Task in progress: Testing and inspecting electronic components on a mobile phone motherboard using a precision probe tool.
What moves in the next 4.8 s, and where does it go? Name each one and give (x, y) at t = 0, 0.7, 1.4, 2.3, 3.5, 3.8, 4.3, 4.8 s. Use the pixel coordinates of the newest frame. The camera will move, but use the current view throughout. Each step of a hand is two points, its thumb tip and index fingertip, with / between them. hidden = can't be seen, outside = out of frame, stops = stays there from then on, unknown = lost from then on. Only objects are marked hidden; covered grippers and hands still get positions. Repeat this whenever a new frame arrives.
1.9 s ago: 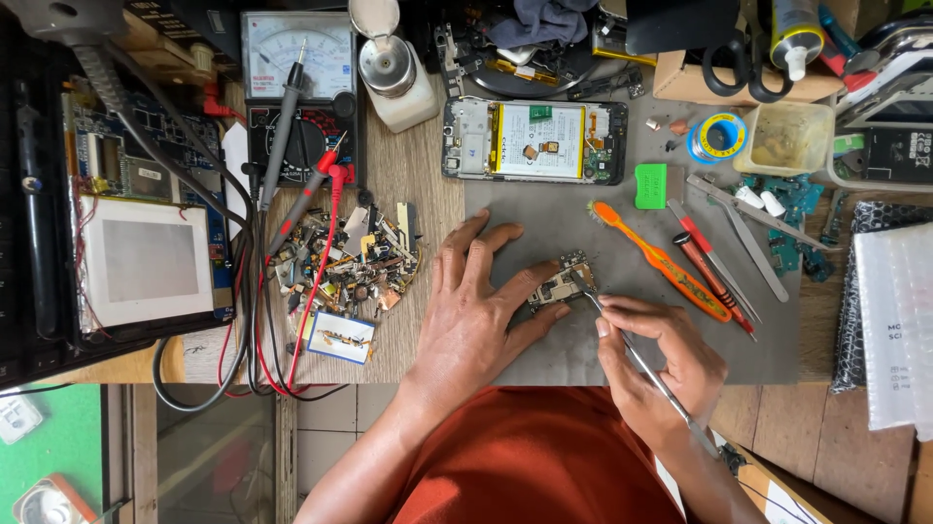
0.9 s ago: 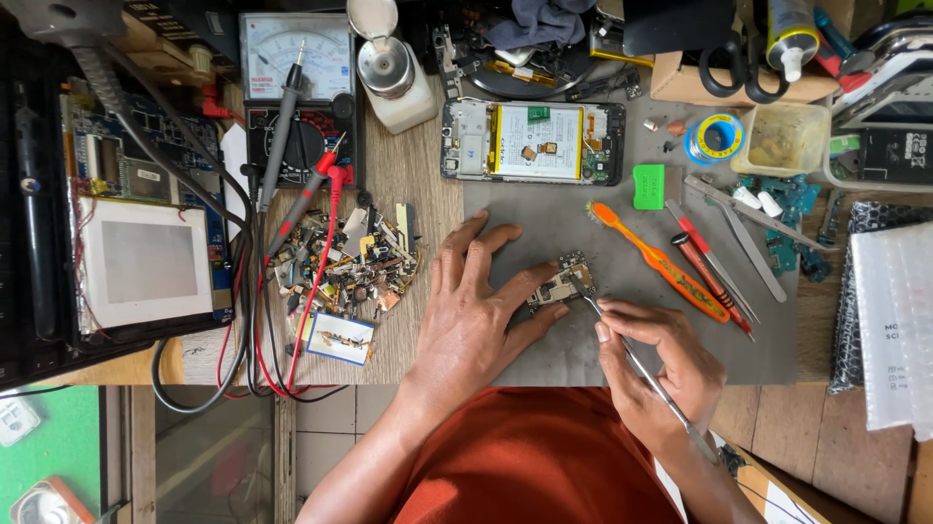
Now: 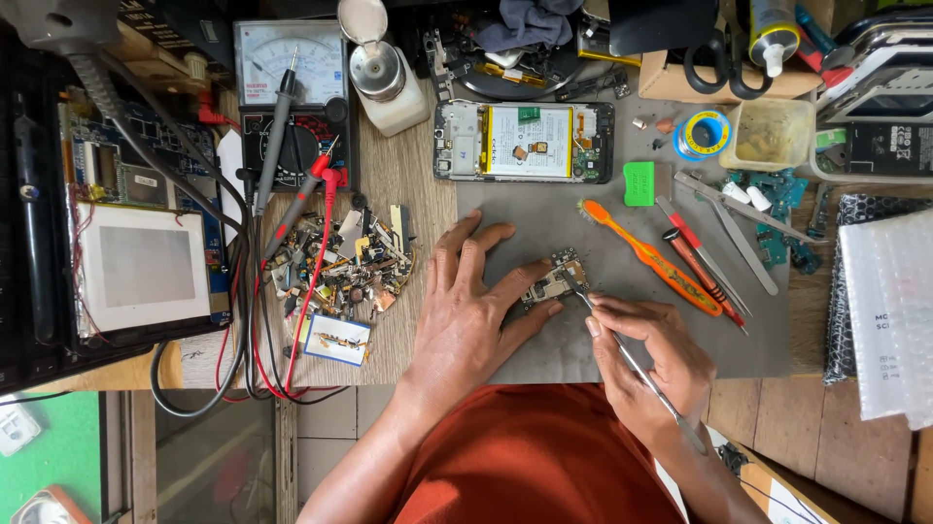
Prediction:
metal scalpel tool: (637, 365) (636, 363) (635, 360) (641, 360) (657, 376) (657, 372) (643, 377) (641, 376)
left hand: (556, 301)/(546, 264) (556, 302)/(547, 266) (557, 301)/(545, 265) (557, 301)/(546, 265) (564, 314)/(502, 253) (552, 309)/(527, 243) stops
right hand: (588, 321)/(594, 313) (587, 320)/(595, 315) (585, 317)/(592, 307) (587, 320)/(594, 310) (608, 326)/(614, 325) (606, 329)/(613, 327) (591, 328)/(593, 323) (586, 328)/(593, 323)

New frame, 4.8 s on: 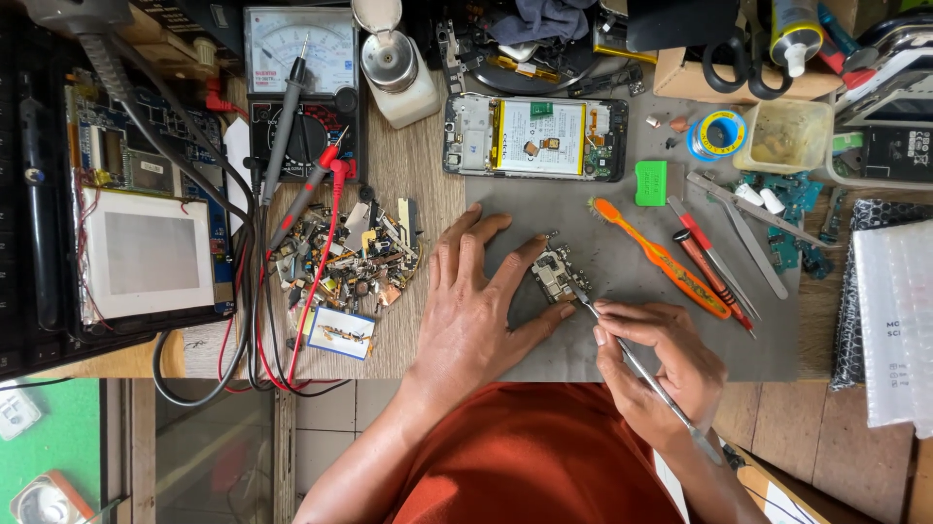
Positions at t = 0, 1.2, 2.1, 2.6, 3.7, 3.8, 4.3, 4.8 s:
small phone motherboard: (557, 274) (558, 274) (558, 274) (558, 273) (528, 271) (502, 260) (392, 239) (410, 230)
metal scalpel tool: (649, 377) (650, 376) (650, 376) (647, 372) (669, 370) stops
left hand: (569, 303)/(540, 240) (569, 304)/(541, 240) (569, 303)/(541, 242) (569, 303)/(540, 240) (519, 285)/(504, 256) (492, 278)/(476, 245) (384, 262)/(385, 257) (396, 239)/(413, 236)
right hand: (593, 327)/(601, 322) (593, 323)/(598, 318) (594, 321)/(599, 316) (589, 319)/(595, 310) (627, 326)/(630, 320) stops

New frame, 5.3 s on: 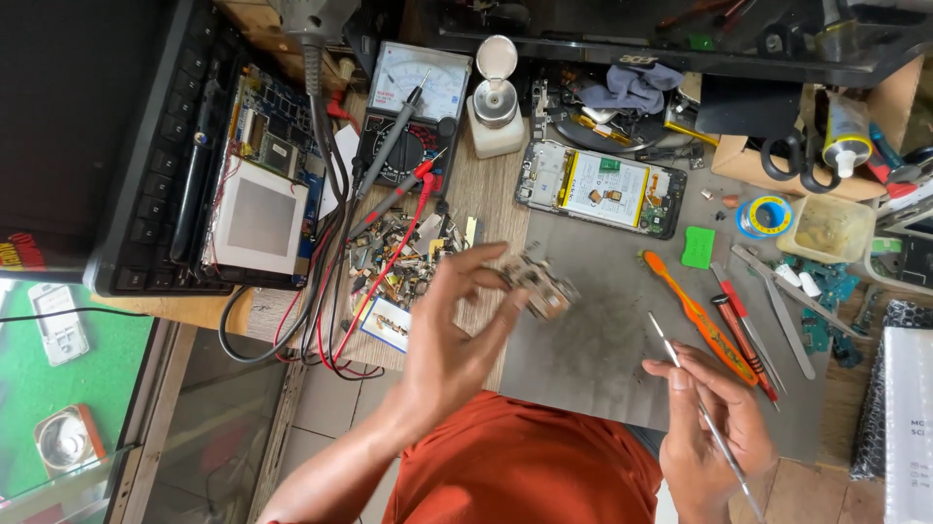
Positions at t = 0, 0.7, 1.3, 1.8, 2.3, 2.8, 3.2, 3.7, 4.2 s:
small phone motherboard: (535, 282) (613, 343) (592, 330) (559, 322) (526, 318) (496, 318) (503, 315) (534, 304) (558, 318)
metal scalpel tool: (706, 415) (677, 384) (668, 393) (604, 384) (588, 316) (540, 294) (564, 285) (618, 332) (642, 345)
left hand: (526, 299)/(503, 247) (594, 363)/(585, 327) (574, 353)/(565, 311) (558, 355)/(553, 309) (514, 340)/(501, 296) (486, 344)/(476, 303) (493, 340)/(480, 300) (520, 321)/(504, 283) (540, 341)/(514, 281)
right hand: (676, 373)/(684, 362) (617, 351)/(636, 332) (618, 345)/(635, 336) (565, 333)/(567, 340) (555, 283)/(555, 273) (491, 262)/(506, 259) (513, 255)/(514, 248) (570, 303)/(562, 299) (593, 307)/(583, 309)

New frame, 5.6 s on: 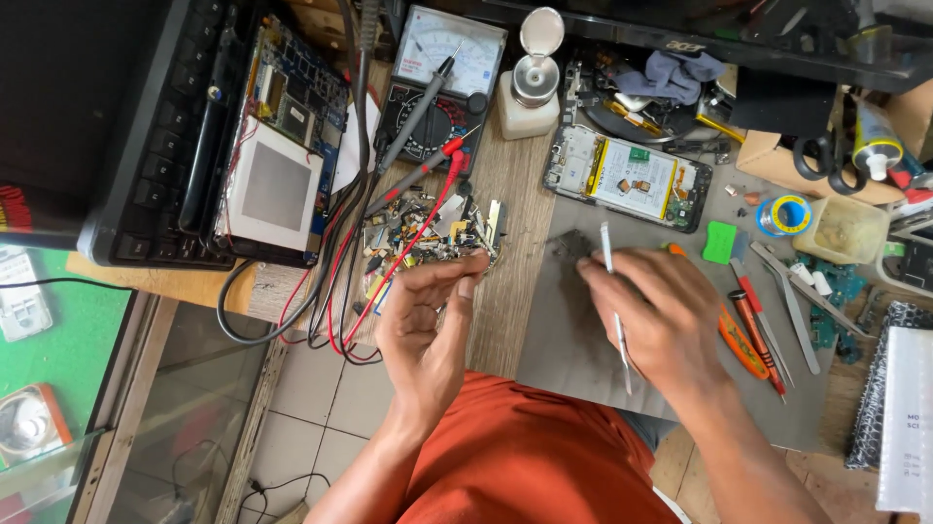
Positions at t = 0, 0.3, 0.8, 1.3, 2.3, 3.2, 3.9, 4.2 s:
small phone motherboard: (574, 250) (582, 258) (729, 267) (676, 270) (652, 275) (737, 315) (631, 313) (623, 315)
metal scalpel tool: (617, 309) (627, 305) (783, 337) (737, 330) (704, 338) (785, 368) (709, 347) (702, 345)
left hand: (464, 284)/(465, 273) (483, 289)/(476, 269) (623, 331)/(617, 251) (607, 302)/(532, 206) (540, 314)/(508, 269) (595, 308)/(552, 212) (579, 299)/(582, 263) (573, 301)/(561, 286)
right hand: (593, 261)/(586, 267) (618, 260)/(596, 271) (740, 289)/(769, 289) (688, 285)/(706, 289) (647, 295)/(672, 304) (733, 315)/(757, 322) (651, 323)/(674, 293) (645, 320)/(660, 290)

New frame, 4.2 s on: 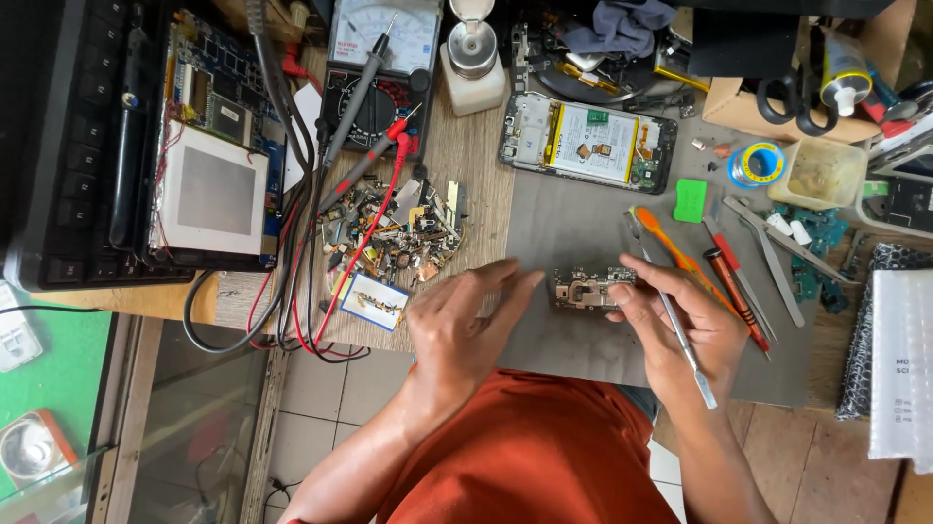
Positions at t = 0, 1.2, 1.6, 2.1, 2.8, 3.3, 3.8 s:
small phone motherboard: (590, 290) (572, 280) stops
metal scalpel tool: (672, 313) (702, 347) (650, 369) (626, 371) (626, 369) stops
left hand: (535, 281)/(519, 267) (566, 305)/(547, 267) stops
right hand: (613, 293)/(626, 260) (673, 317)/(676, 291) (619, 338)/(619, 327) (595, 330)/(588, 330) (595, 335)/(597, 331) (595, 328)/(596, 321) (599, 330)/(600, 323)

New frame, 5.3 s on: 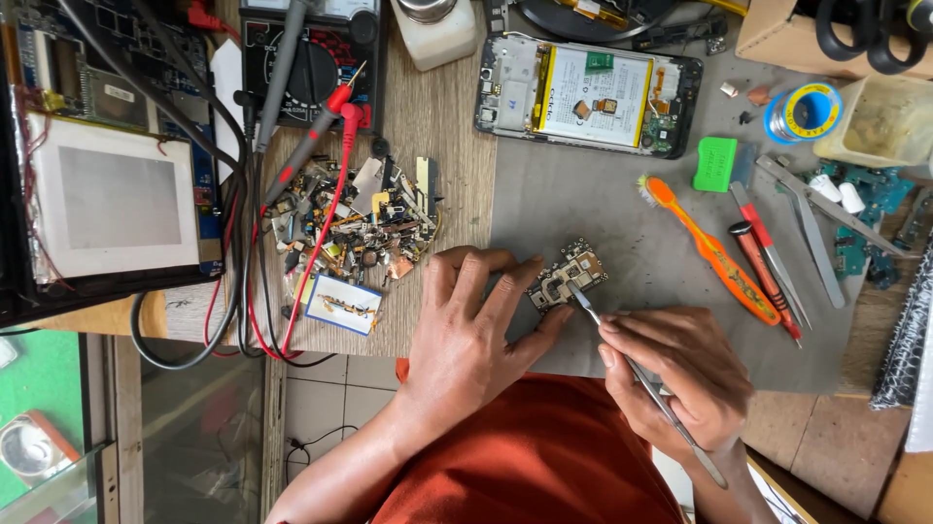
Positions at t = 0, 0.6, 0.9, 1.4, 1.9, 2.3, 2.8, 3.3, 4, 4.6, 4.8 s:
right hand: (601, 338)/(602, 331) (599, 340)/(604, 328) (596, 337)/(600, 323) (591, 336)/(596, 322) (588, 333)/(590, 321) (586, 338)/(586, 328) (588, 338)/(589, 325) (586, 336)/(585, 326) (584, 338)/(577, 329) stops

